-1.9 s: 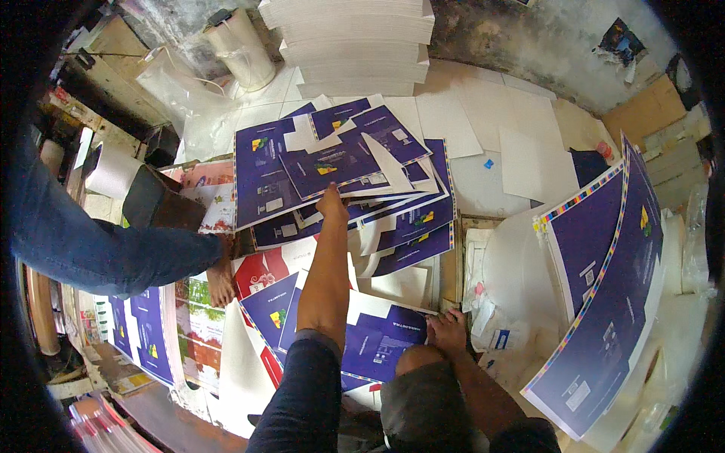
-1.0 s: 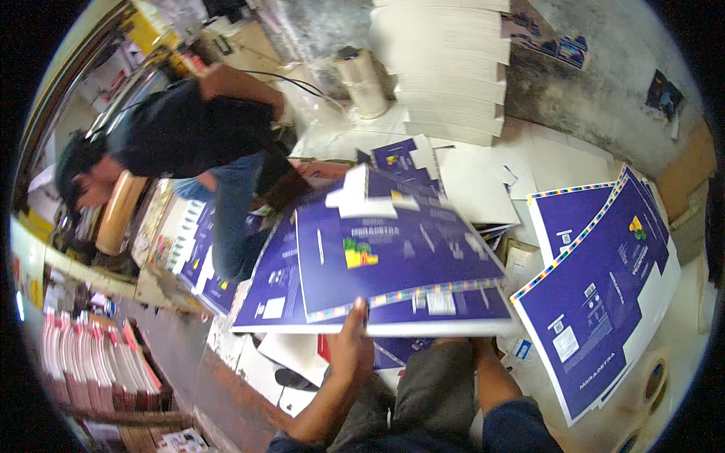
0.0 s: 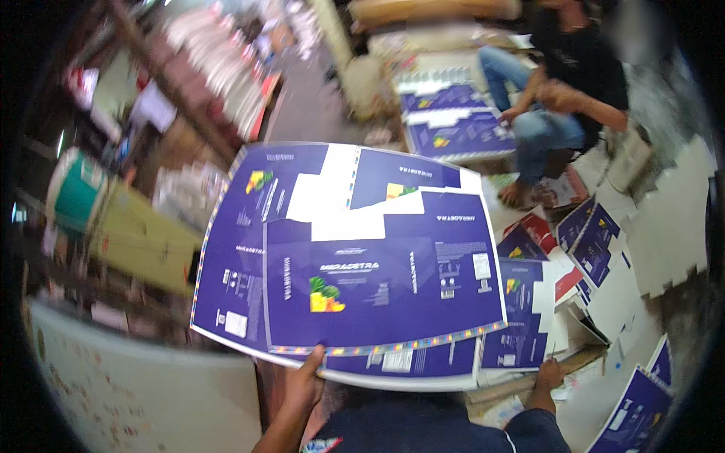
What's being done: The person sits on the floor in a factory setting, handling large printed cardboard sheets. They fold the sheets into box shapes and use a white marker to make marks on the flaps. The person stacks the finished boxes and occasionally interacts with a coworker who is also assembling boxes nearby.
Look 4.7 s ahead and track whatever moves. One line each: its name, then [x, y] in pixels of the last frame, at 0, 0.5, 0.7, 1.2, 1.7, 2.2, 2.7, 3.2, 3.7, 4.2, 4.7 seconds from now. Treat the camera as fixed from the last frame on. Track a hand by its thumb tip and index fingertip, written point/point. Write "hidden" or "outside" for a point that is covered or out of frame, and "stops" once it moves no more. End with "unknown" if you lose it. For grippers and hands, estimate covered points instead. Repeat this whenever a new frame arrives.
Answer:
single purple printed sheet: [379, 277] [385, 304] [390, 300] [541, 273] [539, 281] stops
purple printed box panel sheet: [249, 238] [270, 303] [273, 297] [295, 299] [299, 297] [319, 288] [344, 293] [330, 283] [311, 279] [299, 289] [287, 297]
purple printed box panel sheet: [413, 187] [376, 221] [378, 219] [404, 283] [409, 285] [426, 268] [455, 271] [426, 262] [416, 266] [408, 269] [400, 266]
thin hand blade: hidden [519, 252] [497, 253] hidden hidden hidden hidden hidden hidden hidden hidden
left hand: [318, 348]/[308, 334] [350, 369]/[351, 368] [351, 367]/[352, 367] [353, 365]/[355, 366] [350, 360]/[356, 362] [355, 348]/[366, 346] [244, 308]/[268, 303] [280, 274]/[282, 268] [269, 277]/[270, 272] [265, 284]/[261, 280] [249, 291]/[238, 286]
right hand: [552, 358]/[555, 359] [515, 264]/[519, 247] [501, 259]/[492, 259] [578, 308]/[577, 312] [514, 280]/[511, 281] [485, 269]/[492, 261] [498, 276]/[504, 265] [498, 289]/[503, 280] [479, 286]/[488, 278] [472, 281]/[479, 273] [466, 266]/[479, 252]

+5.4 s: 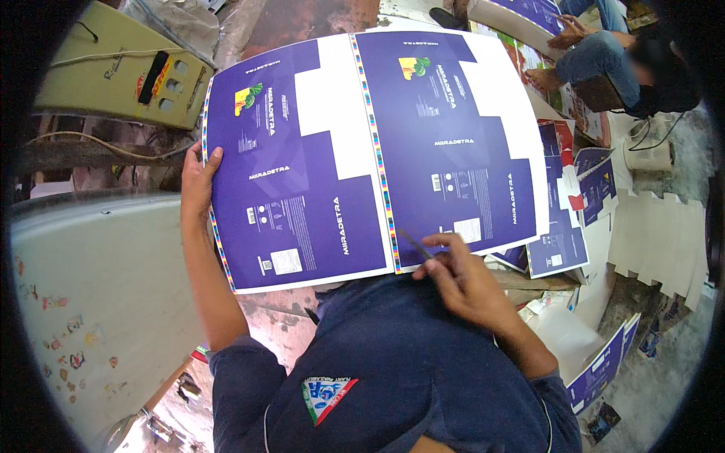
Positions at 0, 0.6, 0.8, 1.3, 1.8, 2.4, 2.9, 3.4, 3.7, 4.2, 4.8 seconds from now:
purple printed box panel sheet: [292, 168] [291, 166] [289, 162] [292, 160] [260, 147] [387, 42] [468, 104] [492, 104] [557, 126] [511, 125] [508, 114]
purple printed box panel sheet: [455, 145] [455, 144] [457, 144] [460, 145] [484, 127] [440, 255] [440, 255] [440, 255] [440, 255] [448, 121] [442, 120]
thin hand blade: [419, 249] [406, 264] [402, 271] [415, 232] hidden hidden hidden hidden hidden hidden hidden
left hand: [221, 147]/[210, 142] [219, 144]/[213, 140] [216, 139]/[209, 134] [220, 142]/[211, 136] [196, 156]/[185, 148] [258, 114]/[226, 104] [389, 166]/[359, 136] [350, 152]/[313, 129] [332, 144]/[293, 129] [341, 149]/[314, 136] [334, 153]/[308, 133]
right hand: [437, 261]/[434, 236] [409, 276]/[403, 256] [407, 286]/[400, 270] [414, 274]/[408, 247] [517, 232]/[503, 231] [517, 239]/[495, 185] [560, 207]/[561, 190] [577, 202]/[574, 184] [583, 200]/[579, 190] [525, 171]/[525, 166] [524, 178]/[529, 183]

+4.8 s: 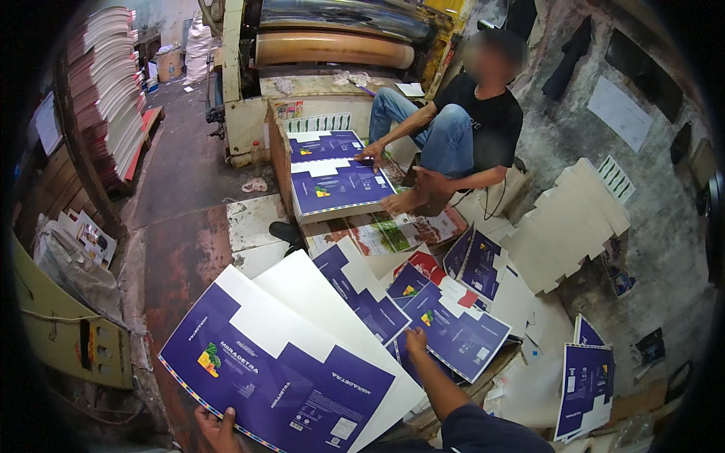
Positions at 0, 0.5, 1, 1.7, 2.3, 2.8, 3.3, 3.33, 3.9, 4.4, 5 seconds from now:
purple printed box panel sheet: [278, 368] [270, 368] [276, 347] [302, 373] [288, 381] [299, 383] [298, 385] [298, 385] [297, 384] [298, 381] [301, 381]
thin hand blade: hidden hidden hidden hidden [287, 363] [284, 451] outside outside outside outside [290, 446]
left hand: [230, 411]/[208, 400] [232, 406]/[203, 394] [249, 402]/[228, 397] [254, 426]/[238, 410] [252, 439]/[239, 430] [267, 448]/[262, 440] [267, 452]/[262, 441] [267, 452]/[262, 441] [267, 451]/[263, 441] outside/[260, 440] outside/[259, 440]
right hand: [404, 328]/[413, 326] [387, 313]/[383, 306] [380, 329]/[380, 309] [383, 316]/[377, 301] [305, 373]/[291, 361] [299, 451]/[291, 446] outside outside outside outside outside

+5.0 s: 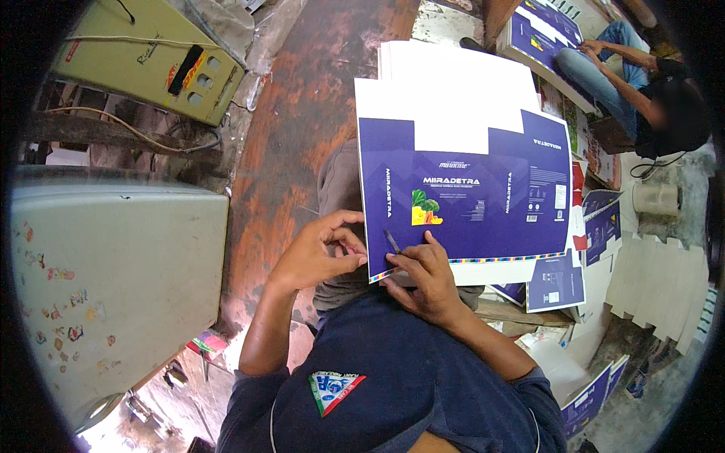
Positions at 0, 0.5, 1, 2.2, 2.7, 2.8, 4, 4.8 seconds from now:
purple printed box panel sheet: [462, 183] [463, 181] [469, 179] [421, 156] [496, 155] stops
stack of folded white-backed sheets: [453, 68] [453, 68] [453, 68] [448, 261] [409, 155] [409, 157] [491, 158] [496, 125]
left hand: [363, 260]/[367, 220] [353, 149]/[355, 122] outside [319, 81]/[316, 61] [293, 96]/[290, 82] [293, 97]/[292, 84] [401, 116]/[389, 83] [412, 123]/[402, 94]
right hand: [391, 283]/[392, 256] [396, 281]/[395, 264] [396, 281]/[395, 264] [548, 193]/[540, 190] [502, 205]/[502, 208] [500, 204]/[500, 209] [518, 206]/[525, 210] [530, 149]/[543, 152]

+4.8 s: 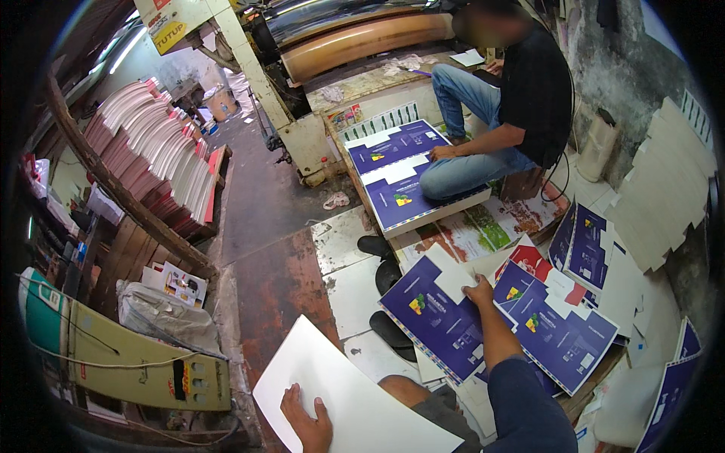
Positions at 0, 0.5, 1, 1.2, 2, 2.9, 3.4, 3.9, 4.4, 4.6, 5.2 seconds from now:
purple printed box panel sheet: [442, 311] [461, 324] hidden hidden hidden hidden hidden hidden hidden hidden hidden
stack of folded white-backed sheets: [346, 402] [362, 400] [372, 405] [360, 403] [335, 424] [258, 435] outside outside [307, 427] [314, 422] [337, 420]
double-panel purple printed sheet: hidden hidden hidden hidden hidden hidden hidden [376, 402] [395, 388] [401, 385] [422, 376]
thin hand blade: hidden hidden hidden hidden hidden [383, 366] [370, 443] hidden hidden hidden hidden
left hand: [318, 404]/[297, 389] [317, 387]/[302, 372] [346, 365]/[336, 351] [351, 368]/[339, 353] [357, 401]/[339, 383] outside/[246, 447] outside/[320, 430] [279, 427]/[280, 405] [275, 429]/[277, 417] [277, 428]/[279, 416] [291, 424]/[294, 415]
right hand: [463, 289]/[478, 275] [481, 311]/[490, 307] unknown

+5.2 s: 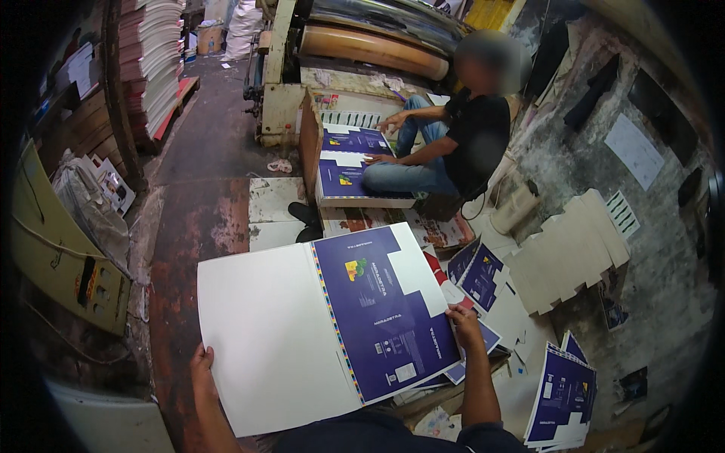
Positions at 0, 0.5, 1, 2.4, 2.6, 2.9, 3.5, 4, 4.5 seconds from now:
stack of folded white-backed sheets: [272, 334] [266, 341] [275, 344] [281, 376] stops
double-panel purple printed sheet: [336, 323] [337, 330] [451, 289] hidden hidden hidden [343, 289] [297, 311] [302, 316]
left hand: [210, 347]/[214, 339] [216, 356]/[208, 346] [224, 346]/[213, 330] [299, 361]/[289, 346] [300, 323]/[263, 277] [407, 346]/[385, 260] [302, 373]/[298, 364] [298, 372]/[288, 366] [272, 378]/[251, 374]
right hand: [448, 311]/[444, 307] [445, 313]/[443, 312] [587, 260]/[586, 259] unknown

